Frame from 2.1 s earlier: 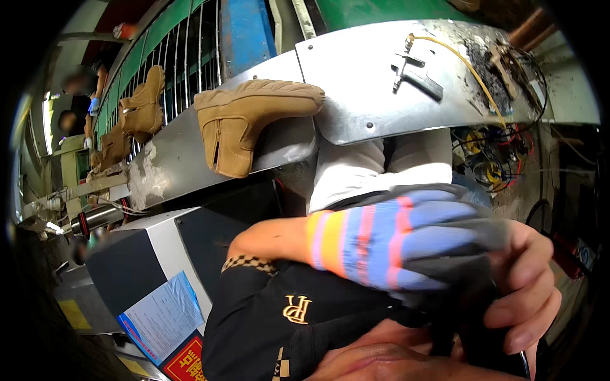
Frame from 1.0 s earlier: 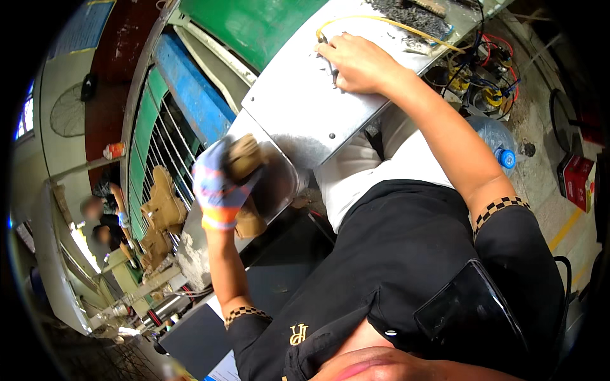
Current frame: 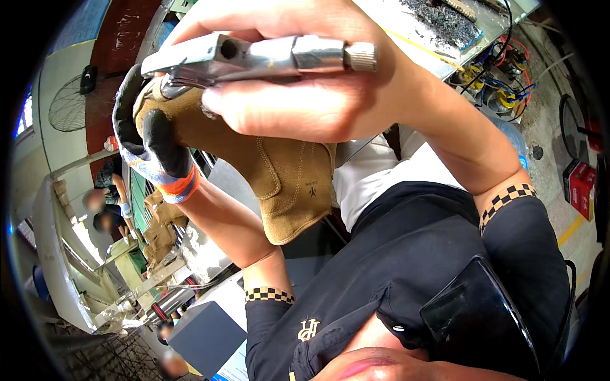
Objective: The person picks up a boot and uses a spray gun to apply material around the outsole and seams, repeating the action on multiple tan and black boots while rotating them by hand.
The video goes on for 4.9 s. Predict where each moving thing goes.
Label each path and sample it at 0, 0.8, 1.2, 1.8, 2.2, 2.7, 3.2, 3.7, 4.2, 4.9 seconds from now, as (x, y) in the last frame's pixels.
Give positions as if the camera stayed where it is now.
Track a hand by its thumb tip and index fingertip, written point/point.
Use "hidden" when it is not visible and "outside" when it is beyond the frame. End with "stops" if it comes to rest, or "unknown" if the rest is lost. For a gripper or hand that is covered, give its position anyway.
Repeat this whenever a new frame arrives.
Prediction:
silver spray gun with yellow hose: (250, 57) (339, 117) (341, 136) (345, 128) (322, 133) (328, 148) (334, 167) (374, 160) (382, 136) (412, 67)
tan suede boot: (257, 157) (244, 139) (236, 159) (238, 153) (236, 167) (254, 180) (256, 166) (264, 168) (275, 171) (276, 178)
left hand: (147, 109)/(133, 78) (154, 110)/(167, 72) (144, 134)/(178, 87) (176, 160)/(195, 128) (212, 208)/(224, 191) (265, 236)/(276, 222) (279, 223)/(302, 202) (298, 202)/(339, 180) (305, 159)/(371, 139) (197, 256)/(183, 215)
right hand: (238, 96)/(178, 67) (331, 134)/(314, 101) (343, 151)/(325, 123) (342, 144)/(331, 124) (318, 144)/(302, 120) (324, 156)/(312, 133) (330, 174)/(315, 153) (365, 177)/(355, 164) (372, 153)/(367, 141) (401, 85)/(388, 66)

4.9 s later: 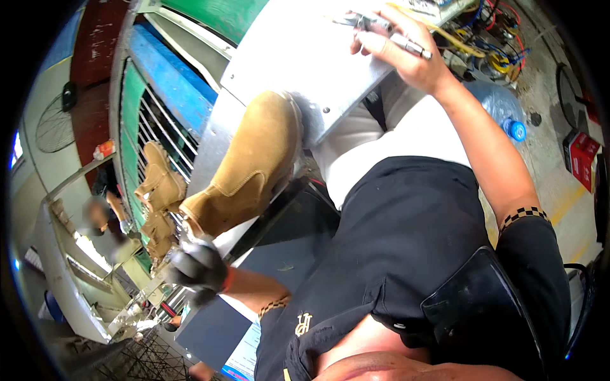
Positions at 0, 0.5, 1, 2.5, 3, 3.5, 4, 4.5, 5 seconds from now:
silver spray gun with yellow hose: (379, 29) (365, 3) (370, 6) outside (450, 12) (224, 65) (239, 68) (307, 105) (328, 111)
tan suede boot: (250, 167) (242, 157) outside hidden hidden hidden hidden hidden hidden
tan suede boot: (160, 181) (160, 181) (160, 181) (253, 165) (206, 200) (227, 136) (229, 135) (226, 142) (225, 149)
left hand: (181, 257)/(164, 218) (182, 177)/(183, 155) outside (272, 181)/(242, 142) (129, 255)/(101, 228) (112, 162)/(98, 113) (106, 150)/(120, 91) (117, 140)/(130, 98) (136, 135)/(146, 109)
right hand: (370, 50)/(354, 32) (354, 9)/outside (366, 9)/outside (370, 11)/outside (436, 16)/outside (218, 112)/(149, 74) (234, 91)/(202, 63) (301, 127)/(275, 99) (324, 126)/(305, 105)

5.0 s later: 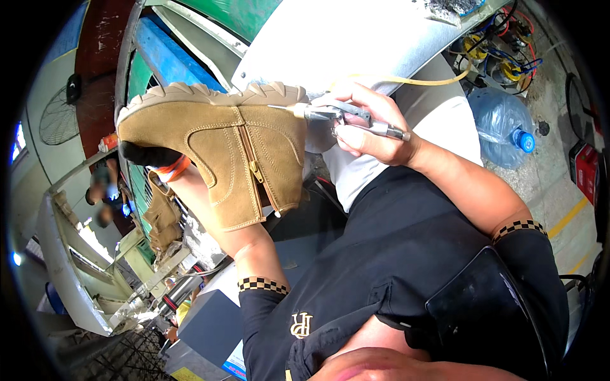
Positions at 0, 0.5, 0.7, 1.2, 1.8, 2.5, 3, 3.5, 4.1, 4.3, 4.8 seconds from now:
silver spray gun with yellow hose: (347, 116) (349, 115) (331, 108) (317, 123) (330, 135) (380, 117) (402, 93) (395, 134) (423, 47) outside (401, 2)
tan suede boot: (234, 145) (232, 144) (228, 142) (242, 155) (252, 134) (260, 128) (266, 129) (264, 129) (268, 136) (263, 140) outside
tan suede boot: (162, 190) (162, 190) (162, 190) (162, 190) (162, 190) (162, 190) (162, 190) (162, 190) (162, 190) (162, 190) (167, 170)
left hand: (142, 129)/(153, 102) (161, 152)/(171, 124) (173, 170)/(184, 145) (241, 221)/(253, 204) (278, 204)/(310, 182) (298, 172)/(355, 153) (306, 127)/(384, 104) (296, 102)/(377, 82) (210, 196)/(160, 157) (209, 191)/(198, 170) outside
right hand: (342, 132)/(322, 108) (341, 132)/(327, 107) (323, 129)/(312, 101) (314, 136)/(300, 109) (329, 150)/(313, 115) (378, 135)/(360, 111) (396, 116)/(383, 99) (386, 145)/(374, 103) (409, 57)/(396, 34) (389, 2)/outside (386, 14)/outside

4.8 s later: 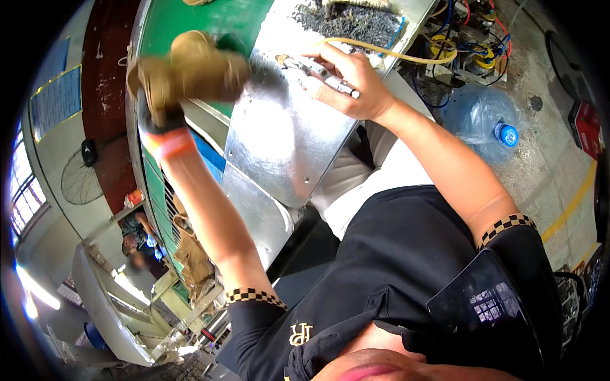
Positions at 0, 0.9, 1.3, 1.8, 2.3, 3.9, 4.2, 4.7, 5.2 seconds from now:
silver spray gun with yellow hose: (318, 71) (339, 56) (331, 51) (321, 60) (329, 45) (285, 185) (298, 183) (313, 179) (288, 185)
tan suede boot: (191, 219) (193, 211) (202, 223) (250, 218) (222, 261) (233, 198) (233, 201) (241, 200) (235, 205)
left hand: (153, 96)/(154, 80) (183, 210)/(177, 213) (225, 257)/(218, 257) (273, 218)/(238, 190) (177, 304)/(154, 284) (145, 218)/(137, 179) (145, 216)/(144, 178) (166, 222)/(178, 190) (218, 235)/(212, 223)
right hand: (307, 92)/(296, 61) (318, 60)/(311, 44) (318, 60)/(312, 44) (312, 72)/(301, 52) (326, 73)/(313, 59) (283, 206)/(261, 177) (296, 197)/(278, 177) (310, 194)/(293, 174) (285, 196)/(270, 177)

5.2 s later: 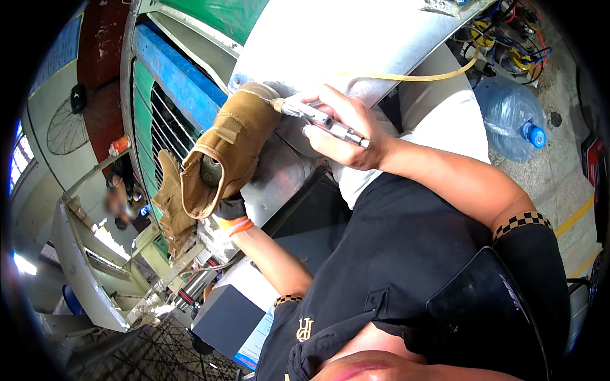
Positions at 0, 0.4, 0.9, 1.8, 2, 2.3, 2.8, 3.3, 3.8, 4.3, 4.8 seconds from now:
silver spray gun with yellow hose: (318, 118) (312, 126) (326, 140) (393, 127) (394, 118) (417, 113) (379, 111) (376, 58) outside outside outside
tan suede boot: (231, 148) (239, 157) (258, 146) (264, 138) (270, 139) (268, 131) (248, 126) (252, 126) (237, 128) outside hidden
tan suede boot: (170, 190) (170, 190) (170, 190) (170, 190) (170, 190) (170, 190) (170, 190) (170, 190) (170, 190) (170, 190) (177, 170)
left hand: (207, 180)/(201, 166) (232, 210)/(244, 194) (281, 210)/(310, 188) (297, 171)/(363, 139) (305, 159)/(373, 129) (295, 128)/(379, 97) (308, 83)/(361, 64) (179, 189)/(149, 166) (177, 162)/(177, 136) outside (161, 178)/(152, 188)
right hand: (313, 132)/(295, 105) (308, 143)/(294, 110) (323, 157)/(308, 120) (392, 149)/(369, 128) (395, 140)/(376, 121) (405, 135)/(389, 107) (377, 118)/(356, 88) (361, 76)/(354, 38) (336, 12)/outside outside outside

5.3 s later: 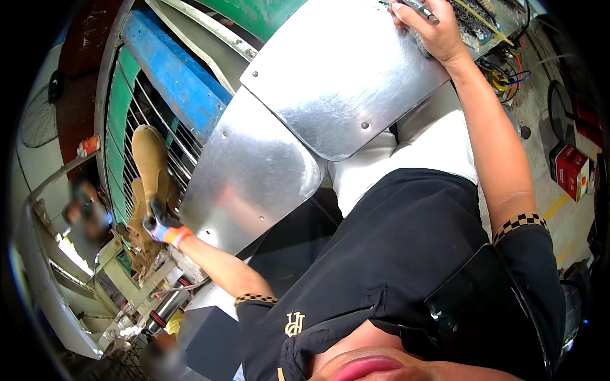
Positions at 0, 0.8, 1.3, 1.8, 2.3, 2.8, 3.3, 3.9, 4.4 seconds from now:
silver spray gun with yellow hose: (414, 6) (407, 11) (488, 58) (420, 137) (334, 94) (372, 116) (390, 120) (356, 117) (351, 136)
tan suede boot: (154, 173) (260, 212) (268, 181) (269, 162) (252, 154) (250, 148) (254, 149) (225, 148) (244, 174)
left hand: (152, 201)/(151, 206) (248, 164)/(202, 149) (161, 280)/(102, 214) (135, 187)/(88, 121) (102, 156)/(96, 101) (108, 142)/(118, 97) (169, 119)/(170, 108) (185, 187)/(190, 161) (270, 235)/(280, 215)
right hand: (400, 11)/outside (401, 27)/(398, 0) (476, 65)/(469, 37) (403, 146)/(324, 39) (312, 123)/(267, 78) (370, 140)/(330, 105) (384, 135)/(371, 128) (348, 136)/(332, 106) (348, 150)/(330, 116)

